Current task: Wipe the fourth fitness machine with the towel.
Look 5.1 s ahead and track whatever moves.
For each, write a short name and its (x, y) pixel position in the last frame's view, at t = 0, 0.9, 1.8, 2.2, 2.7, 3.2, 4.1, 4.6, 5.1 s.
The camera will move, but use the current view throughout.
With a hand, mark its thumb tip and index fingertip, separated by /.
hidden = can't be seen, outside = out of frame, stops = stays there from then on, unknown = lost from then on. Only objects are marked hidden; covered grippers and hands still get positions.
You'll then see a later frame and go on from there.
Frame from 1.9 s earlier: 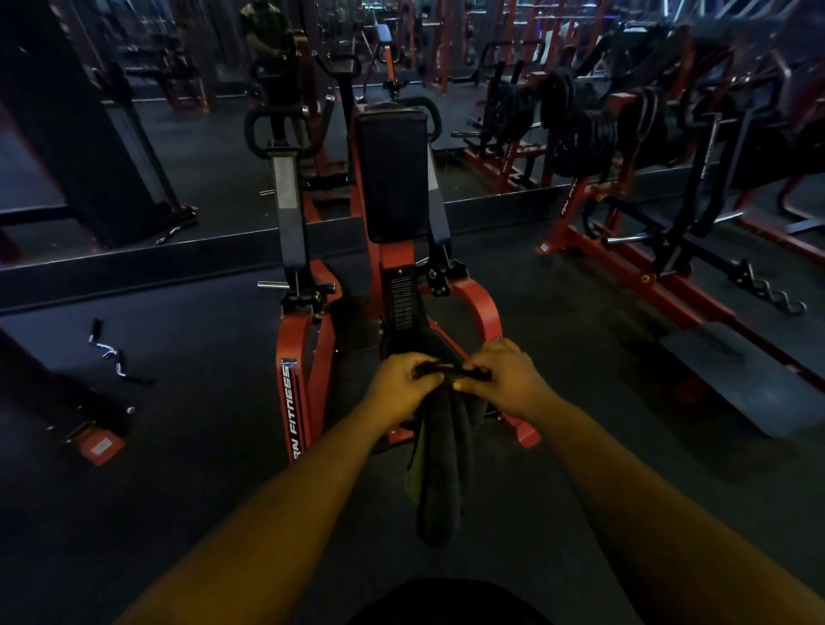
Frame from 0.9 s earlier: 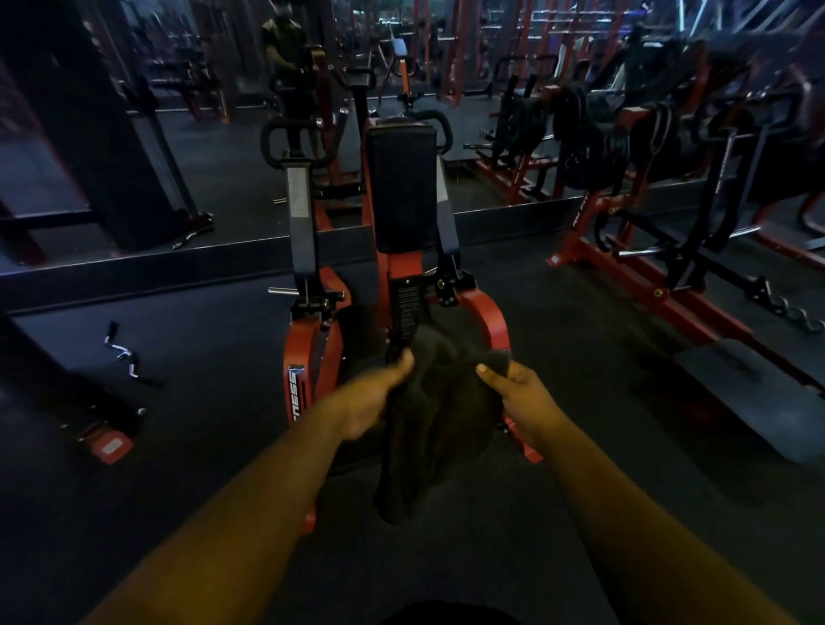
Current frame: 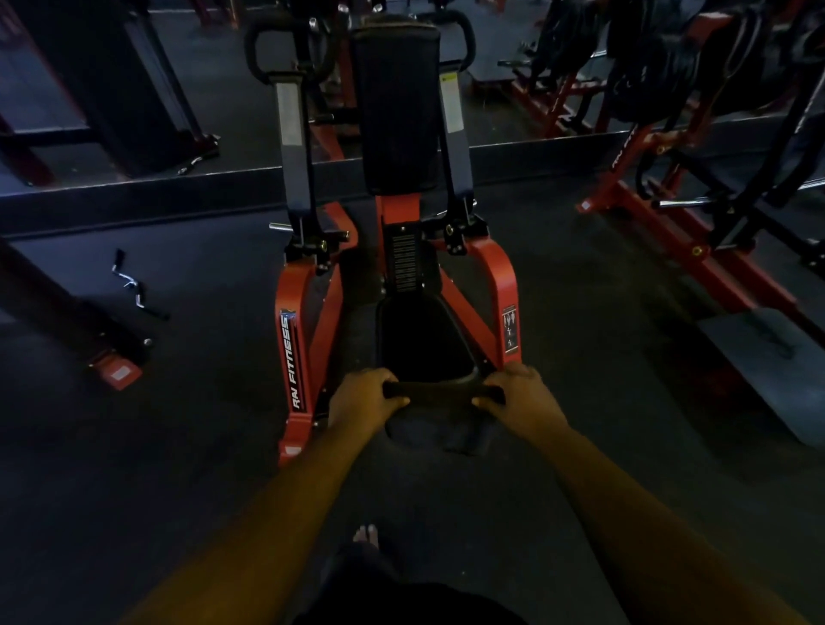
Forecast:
green and dark gray towel: (441, 415) (449, 328) (440, 311) (417, 301) (428, 300) (433, 312) (441, 329) (461, 357) (469, 349)
left hand: (407, 400)/(397, 385) (409, 345)/(391, 331) (413, 344)/(392, 330) (413, 343)/(392, 329) (413, 341)/(392, 328) (408, 345)/(386, 333) (403, 382)/(380, 365) (401, 354)/(399, 338) (410, 356)/(412, 338)
right hand: (479, 399)/(480, 388) (425, 346)/(440, 331) (427, 317)/(430, 299) (415, 309)/(409, 293) (424, 312)/(422, 301) (430, 317)/(426, 310) (424, 347)/(426, 328) (438, 373)/(451, 350) (442, 353)/(465, 339)

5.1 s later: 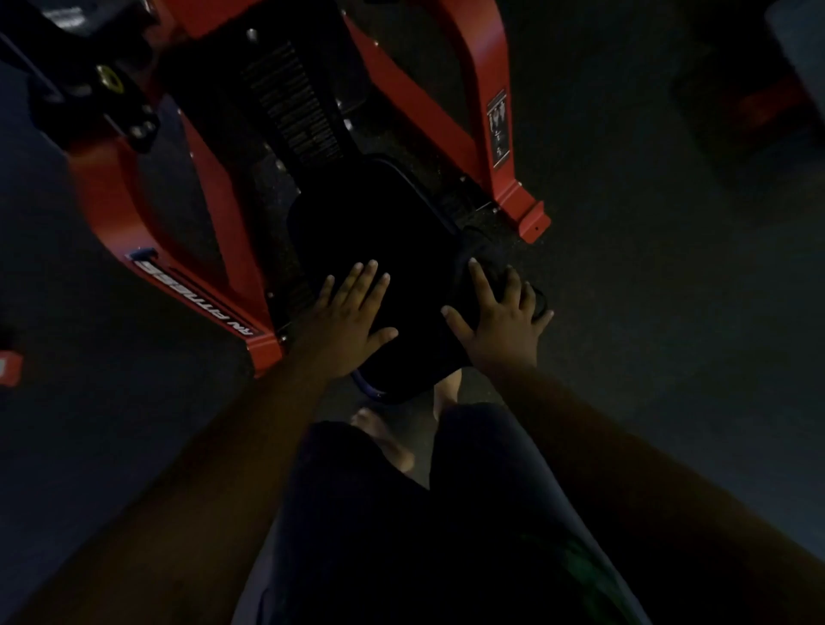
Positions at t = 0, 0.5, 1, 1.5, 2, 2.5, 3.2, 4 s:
green and dark gray towel: (490, 286) (477, 307) (382, 381) (105, 248) hidden hidden hidden hidden
left hand: (393, 331)/(379, 279) (345, 329)/(356, 279) (277, 354)/(302, 295) outside unknown
right hand: (446, 310)/(476, 264) (415, 320)/(469, 302) (355, 401)/(377, 373) (97, 283)/(135, 200) unknown

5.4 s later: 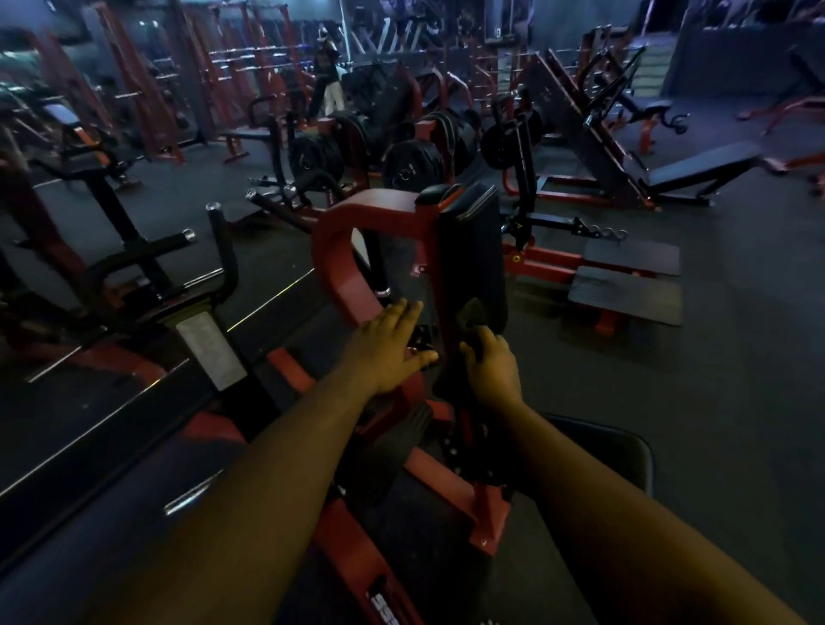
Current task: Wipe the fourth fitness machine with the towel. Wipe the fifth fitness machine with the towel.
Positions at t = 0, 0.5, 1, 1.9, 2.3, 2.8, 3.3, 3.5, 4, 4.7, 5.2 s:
green and dark gray towel: (467, 341) (372, 503) outside hidden hidden hidden hidden hidden hidden hidden hidden
left hand: (431, 354)/(415, 301) (345, 562)/(286, 509) unknown
right hand: (466, 344)/(470, 333) (396, 481)/(379, 467) outside unknown

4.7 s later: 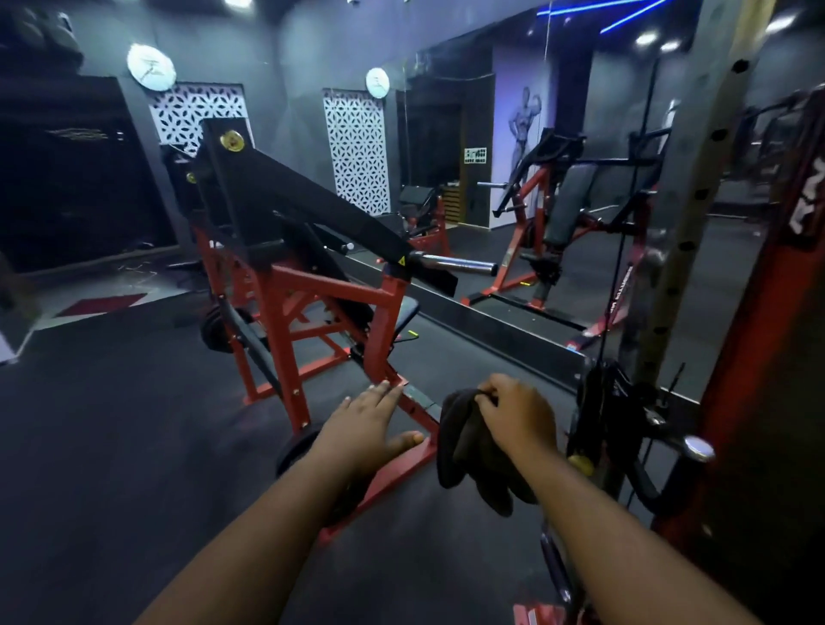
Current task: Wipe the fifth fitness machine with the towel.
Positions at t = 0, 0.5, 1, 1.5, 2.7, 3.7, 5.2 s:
green and dark gray towel: (477, 448) (493, 323) (534, 274) (572, 253) (487, 240) (416, 241) (410, 239)
left hand: (423, 429)/(404, 375) (468, 309)/(460, 285) (517, 258)/(523, 241) (551, 238)/(551, 225) (475, 239)/(460, 236) (418, 242)/(406, 251) (408, 242)/(408, 245)
right hand: (482, 388)/(482, 387) (503, 296)/(504, 297) (551, 251)/(550, 252) (582, 235)/(583, 236) (485, 230)/(485, 231) (415, 233)/(416, 231) (398, 227)/(397, 229)

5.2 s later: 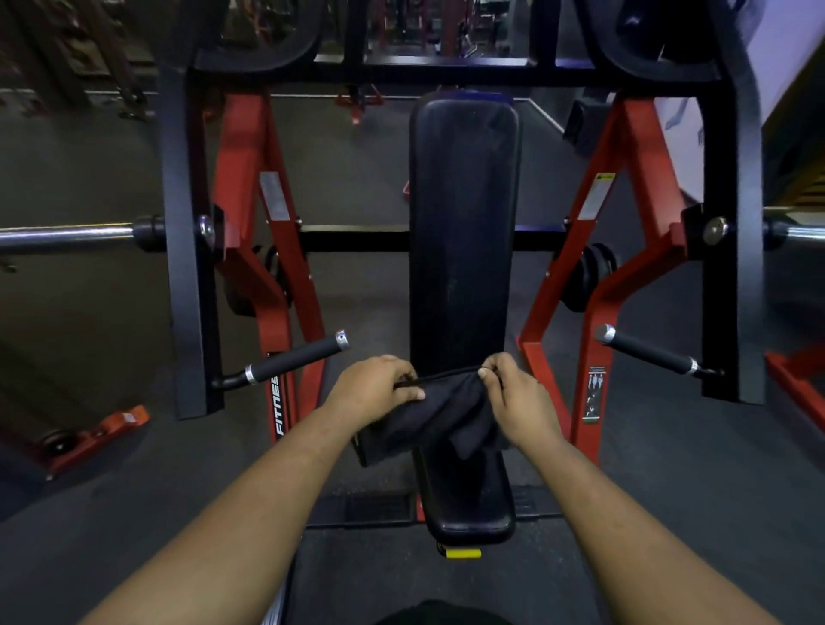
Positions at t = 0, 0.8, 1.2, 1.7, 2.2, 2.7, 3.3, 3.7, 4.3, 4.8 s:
green and dark gray towel: (438, 415) (412, 441) (431, 473) (418, 445) (416, 435) (442, 355) (451, 429) (453, 432) (528, 444) (500, 485)
left hand: (414, 393)/(400, 387) (380, 385)/(373, 393) (431, 415)/(429, 404) (418, 395)/(438, 389) (372, 369)/(384, 362) (392, 260)/(412, 265) (409, 419)/(391, 400) (408, 421)/(404, 408) (473, 469)/(459, 453) (461, 475)/(442, 457)
right hand: (486, 368)/(490, 372) (462, 416)/(471, 412) (456, 411)/(440, 408) (447, 416)/(459, 414) (484, 384)/(492, 385) (469, 369)/(463, 362) (475, 406)/(506, 383) (490, 427)/(490, 412) (539, 466)/(538, 450) (481, 495)/(499, 482)

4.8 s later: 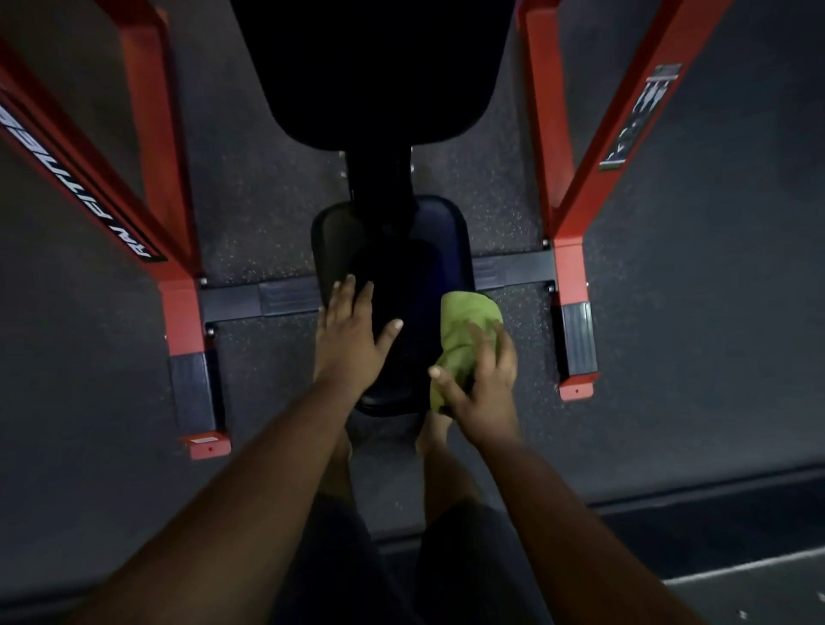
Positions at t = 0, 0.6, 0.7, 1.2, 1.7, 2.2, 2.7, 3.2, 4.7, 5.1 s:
green and dark gray towel: (464, 338) (459, 327) (458, 327) (452, 279) (441, 227) (436, 221) (432, 233) (417, 226) (361, 243) (435, 324)
left hand: (396, 315)/(364, 279) (400, 298)/(364, 263) (400, 298)/(364, 263) (400, 299)/(362, 263) (399, 298)/(361, 262) (399, 296)/(361, 261) (400, 298)/(360, 263) (404, 327)/(353, 302) (393, 398)/(345, 372) (393, 400)/(345, 371)
right hand: (428, 364)/(462, 326) (463, 332)/(460, 302) (455, 329)/(464, 295) (438, 294)/(451, 260) (429, 233)/(432, 202) (414, 230)/(409, 201) (407, 254)/(410, 205) (380, 239)/(372, 201) (326, 268)/(318, 229) (424, 351)/(410, 310)

